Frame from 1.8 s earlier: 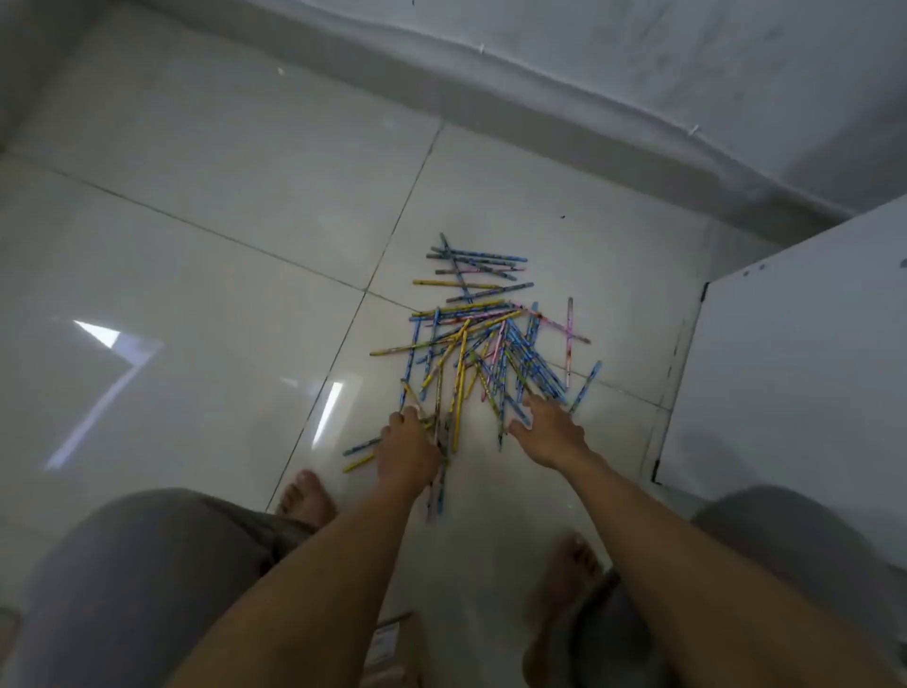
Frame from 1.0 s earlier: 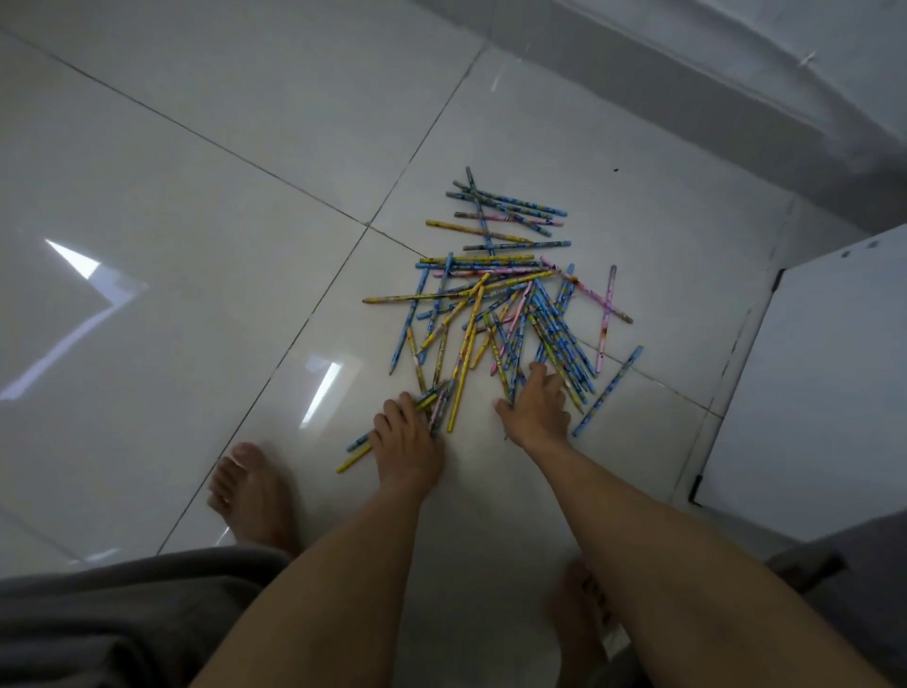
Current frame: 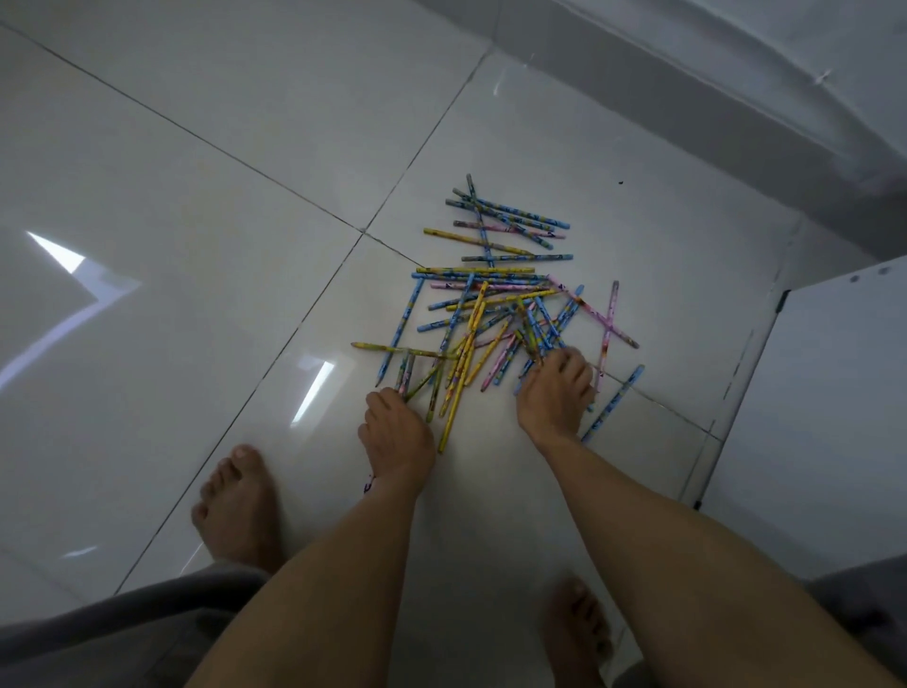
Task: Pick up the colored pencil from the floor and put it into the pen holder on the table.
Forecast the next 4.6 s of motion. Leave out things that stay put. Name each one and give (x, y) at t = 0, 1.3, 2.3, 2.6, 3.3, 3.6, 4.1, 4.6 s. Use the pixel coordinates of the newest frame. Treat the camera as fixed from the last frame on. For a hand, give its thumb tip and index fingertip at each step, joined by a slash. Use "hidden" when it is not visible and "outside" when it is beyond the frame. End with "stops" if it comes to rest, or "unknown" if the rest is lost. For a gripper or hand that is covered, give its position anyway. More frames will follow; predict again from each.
bunch of colored pencils: (397, 414) (396, 343) hidden hidden hidden hidden hidden hidden
bunch of colored pencils: (550, 348) (533, 352) (687, 123) hidden hidden hidden hidden hidden
left hand: (397, 415)/(396, 402) (390, 358)/(388, 347) (625, 16)/(607, 101) unknown
right hand: (537, 371)/(555, 360) (526, 371)/(540, 347) outside/(620, 76) unknown

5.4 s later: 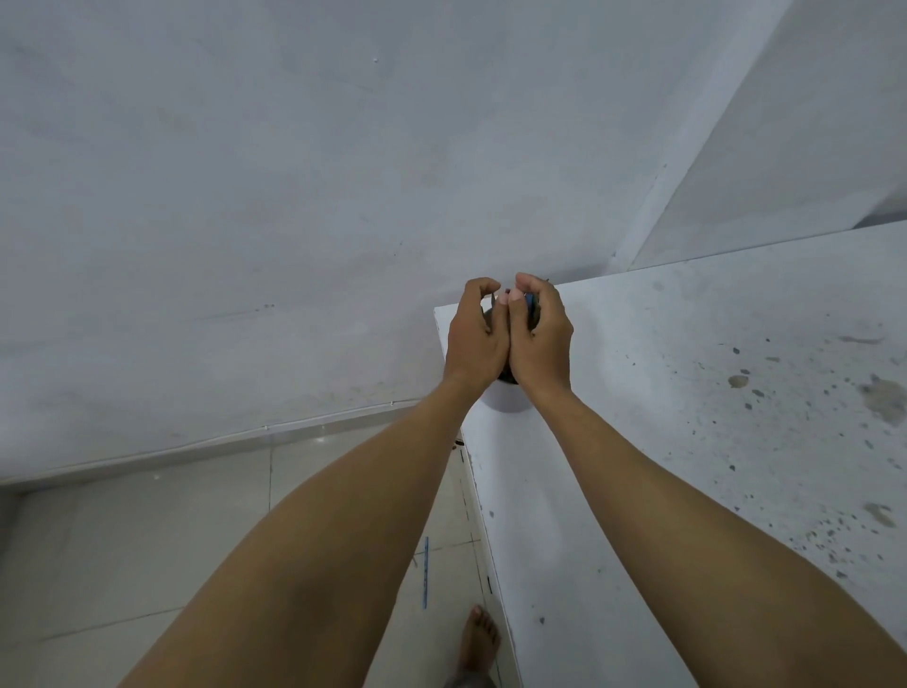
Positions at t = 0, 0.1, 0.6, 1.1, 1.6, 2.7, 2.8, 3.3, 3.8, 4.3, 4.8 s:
bunch of colored pencils: hidden hidden (347, 601) (347, 601) (347, 601) (347, 601) (347, 601) (346, 600) (352, 597) (353, 592) (359, 587)
left hand: (505, 294)/(502, 293) (500, 297)/(499, 295) (371, 363)/(372, 348) (122, 502)/(127, 490) (103, 580)/(109, 571) (341, 599)/(334, 597) (344, 597)/(335, 595) (354, 606)/(328, 611) (361, 596)/(339, 596) (368, 587)/(342, 590) (364, 594)/(348, 586)
right hand: (516, 293)/(518, 281) (513, 295)/(513, 283) (420, 359)/(415, 327) (166, 481)/(160, 451) (134, 576)/(136, 555) (364, 585)/(377, 561) (371, 578)/(387, 554) (395, 571)/(428, 554) (378, 563)/(420, 540) (400, 547)/(403, 543) (396, 560)/(421, 556)

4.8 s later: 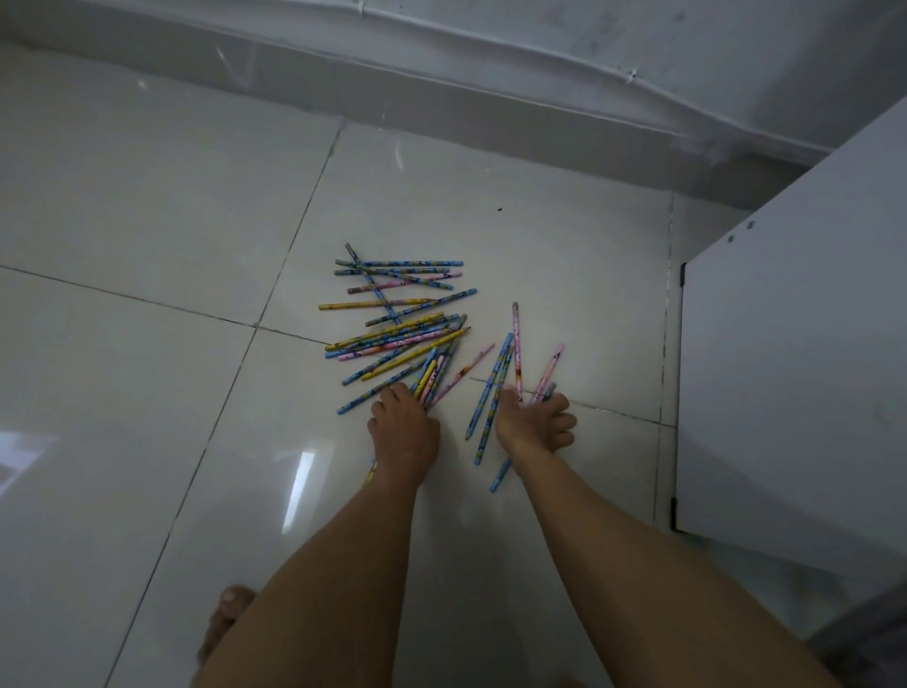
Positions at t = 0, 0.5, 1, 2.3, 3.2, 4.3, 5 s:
bunch of colored pencils: (421, 400) (428, 398) (422, 397) (405, 378) hidden hidden hidden
bunch of colored pencils: (514, 400) (504, 392) (515, 384) (504, 329) hidden hidden hidden
left hand: (427, 417)/(402, 391) (421, 411)/(413, 400) (416, 402)/(414, 395) (416, 384)/(412, 385) unknown
right hand: (507, 388)/(550, 404) (485, 391)/(521, 382) (503, 390)/(521, 384) (491, 304)/(485, 324) unknown

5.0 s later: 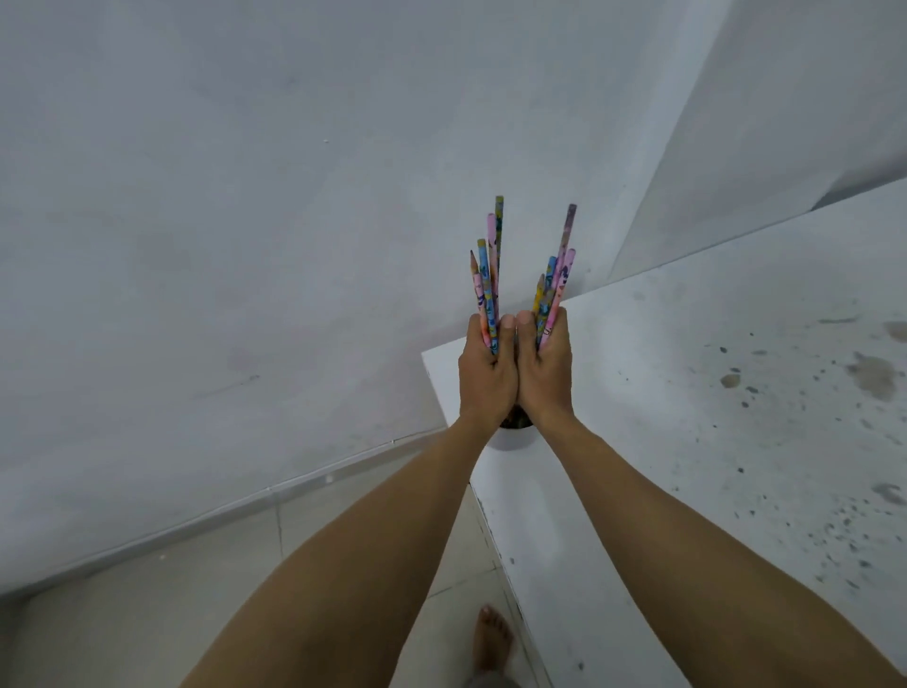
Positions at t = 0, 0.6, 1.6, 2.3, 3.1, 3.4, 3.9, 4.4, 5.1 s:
bunch of colored pencils: (490, 312) (501, 339) (505, 335) (459, 360) hidden hidden hidden hidden hidden
bunch of colored pencils: (548, 312) (538, 340) (524, 349) (491, 359) hidden hidden hidden hidden hidden
left hand: (507, 316)/(507, 320) (514, 337)/(510, 336) (499, 331)/(496, 311) (464, 338)/(470, 326) (207, 588)/(219, 565) (178, 648)/(186, 625) (253, 656)/(250, 634) (304, 619)/(301, 605) (339, 611)/(334, 583)
right hand: (523, 308)/(523, 301) (518, 324)/(513, 331) (499, 342)/(499, 338) (480, 343)/(477, 326) (228, 581)/(230, 568) (223, 623)/(229, 601) (284, 647)/(280, 616) (329, 619)/(324, 599) (363, 607)/(355, 585)

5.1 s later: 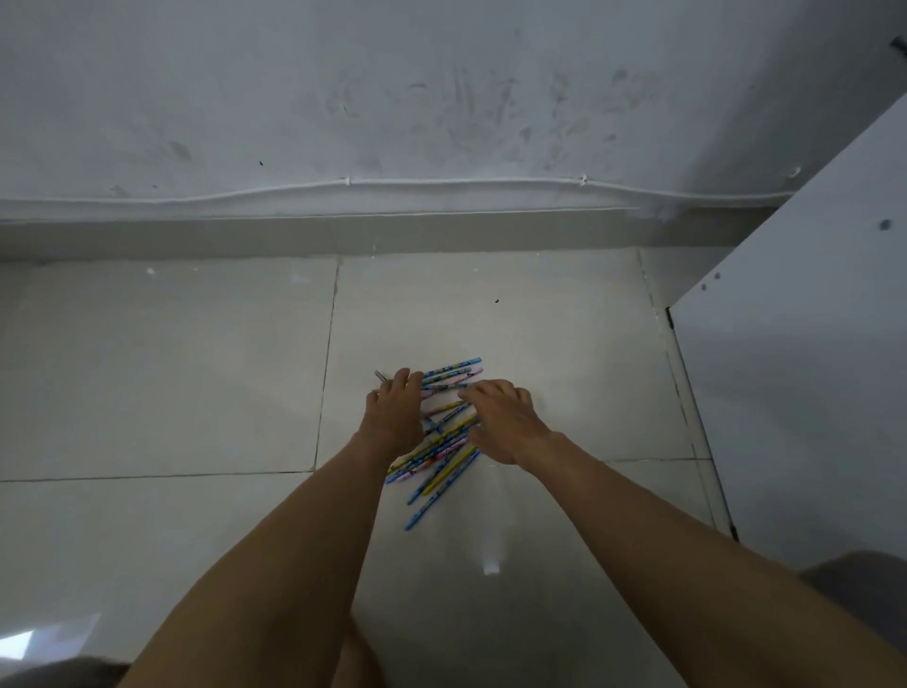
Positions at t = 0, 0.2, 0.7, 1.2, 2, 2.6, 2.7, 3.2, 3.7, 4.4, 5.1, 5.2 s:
bunch of colored pencils: (432, 380) (432, 380) (429, 384) (427, 389) (432, 405) (409, 398) (408, 407) (399, 430) (423, 372) hidden hidden hidden
bunch of colored pencils: (439, 454) (439, 454) (438, 444) (448, 446) (468, 443) (464, 451) (465, 455) (466, 438) (475, 367) hidden hidden hidden
left hand: (418, 422)/(418, 376) (424, 429)/(431, 376) (436, 418)/(427, 370) (428, 421)/(421, 363) (425, 405)/(424, 395) (403, 411)/(403, 398) (405, 419)/(405, 410) (407, 425)/(404, 440) (435, 362)/(435, 378) unknown
right hand: (471, 426)/(460, 388) (480, 459)/(466, 411) (481, 446)/(441, 406) (479, 448)/(456, 425) (476, 451)/(467, 437) (472, 458)/(466, 444) (474, 462)/(467, 447) (463, 458)/(475, 447) (452, 398)/(461, 408) unknown

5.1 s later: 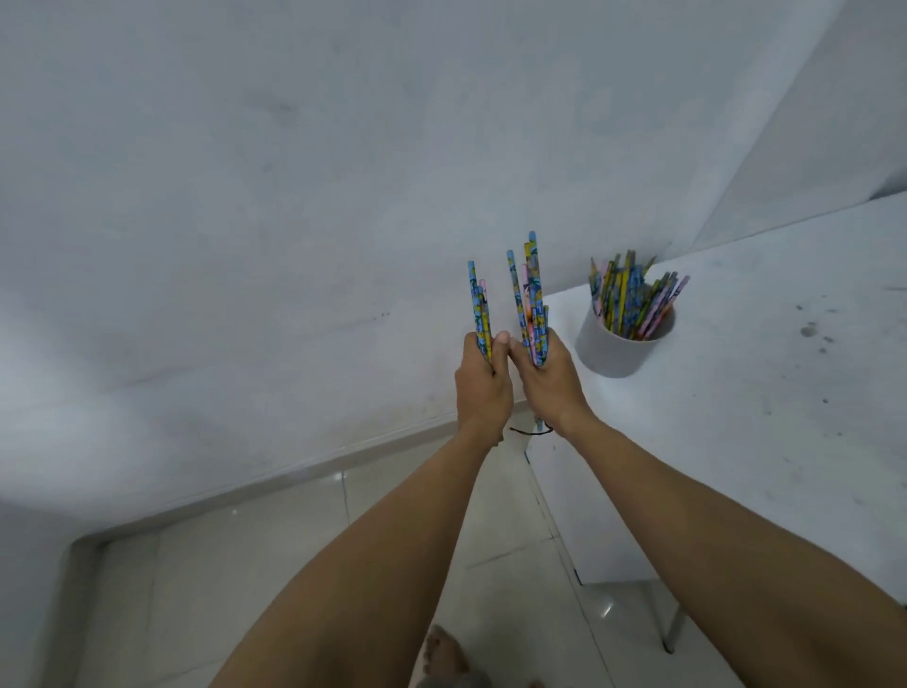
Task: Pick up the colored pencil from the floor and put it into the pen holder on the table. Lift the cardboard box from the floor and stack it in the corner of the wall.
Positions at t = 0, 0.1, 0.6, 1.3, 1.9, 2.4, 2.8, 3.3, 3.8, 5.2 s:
bunch of colored pencils: (486, 348) (503, 333) (601, 244) (646, 245) (650, 245) (661, 256) hidden hidden hidden hidden
bunch of colored pencils: (536, 333) (553, 317) (670, 237) (683, 253) (663, 269) (674, 277) (671, 275) hidden hidden hidden
left hand: (499, 332)/(500, 350) (518, 319)/(517, 335) (621, 225)/(612, 248) (663, 238)/(659, 247) (664, 230)/(666, 225) (648, 238)/(656, 242) (652, 238)/(647, 268) (675, 238)/(673, 251) (739, 268)/(733, 279) outside
right hand: (508, 334)/(511, 333) (528, 317)/(530, 326) (647, 236)/(641, 248) (675, 238)/(641, 258) (632, 282)/(644, 266) (657, 266)/(668, 250) (662, 252)/(658, 268) (680, 247)/(663, 243) (755, 280)/(751, 265) outside

